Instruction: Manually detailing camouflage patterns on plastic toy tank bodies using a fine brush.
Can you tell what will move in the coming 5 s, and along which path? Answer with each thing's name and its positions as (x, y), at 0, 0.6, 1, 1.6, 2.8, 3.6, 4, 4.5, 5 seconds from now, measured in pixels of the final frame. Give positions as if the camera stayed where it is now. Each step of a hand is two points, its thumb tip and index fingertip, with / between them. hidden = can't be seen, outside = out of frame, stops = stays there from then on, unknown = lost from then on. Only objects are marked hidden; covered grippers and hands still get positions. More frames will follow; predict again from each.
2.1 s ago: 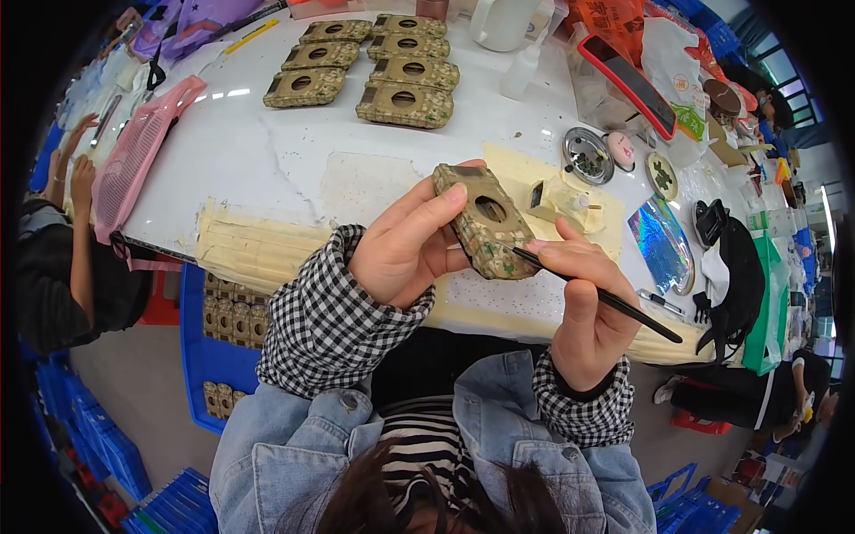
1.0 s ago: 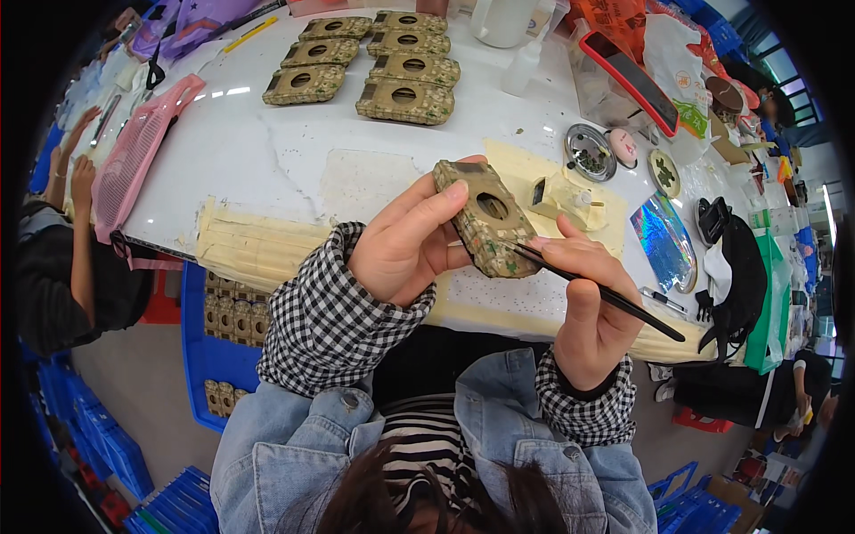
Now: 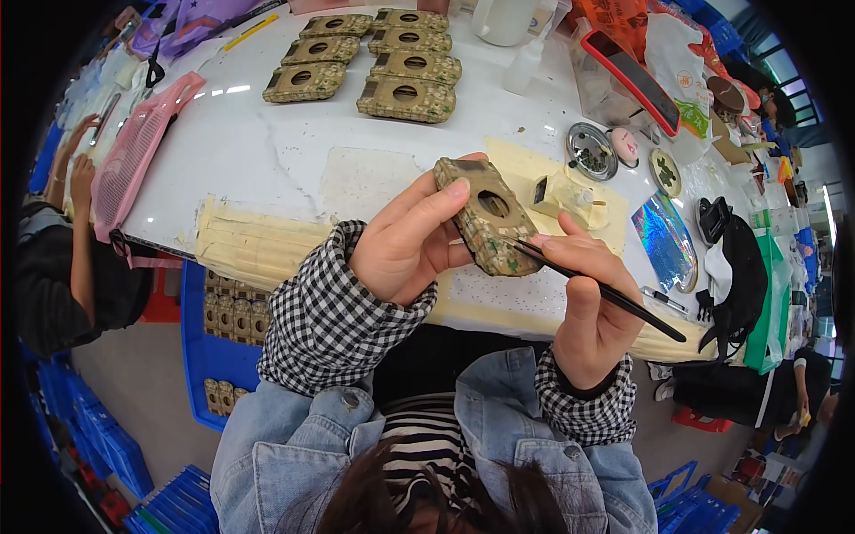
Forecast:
black tweezers: (611, 289) (621, 287) (629, 294) (648, 250) (651, 259) (608, 264) (609, 263) (667, 264) (651, 261)
thin wooden-handled applicator brush: (596, 203) (596, 203) (596, 203) (596, 203) (612, 198) (542, 233) (543, 233) (624, 212) (593, 202)

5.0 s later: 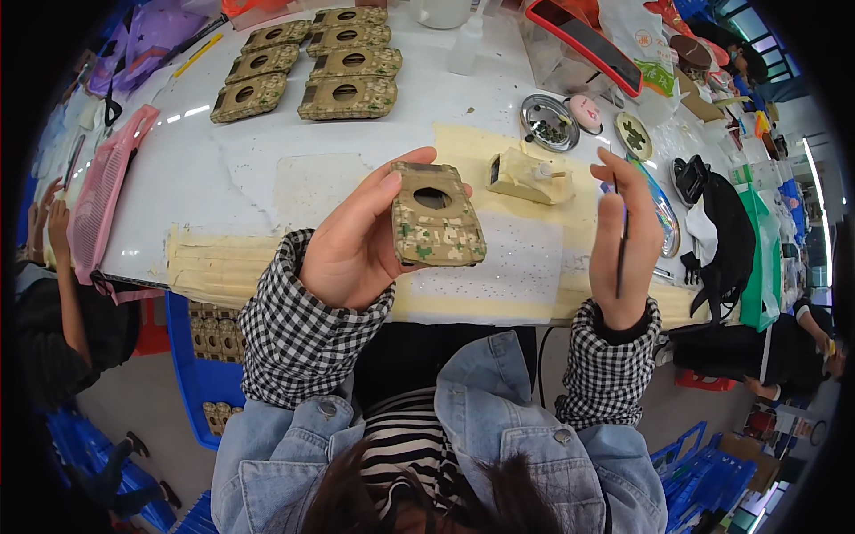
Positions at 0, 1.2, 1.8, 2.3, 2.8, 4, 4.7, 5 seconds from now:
black tweezers: (624, 230) (607, 269) stops
right hand: (601, 189)/(608, 164) (581, 258)/(568, 257) stops

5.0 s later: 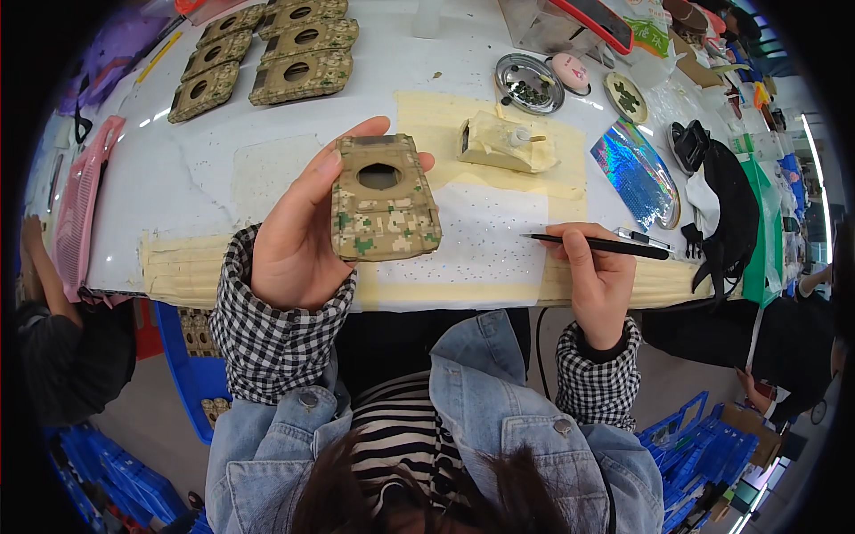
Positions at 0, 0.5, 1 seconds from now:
camouflage toy tank body: (383, 199) (383, 200) (401, 192)
black tweezers: (598, 244) (599, 244) (621, 229)
left hand: (322, 151)/(387, 121) (322, 151)/(387, 122) (340, 150)/(400, 130)
right hand: (570, 233)/(552, 230) (570, 232)/(554, 231) (561, 226)/(537, 208)

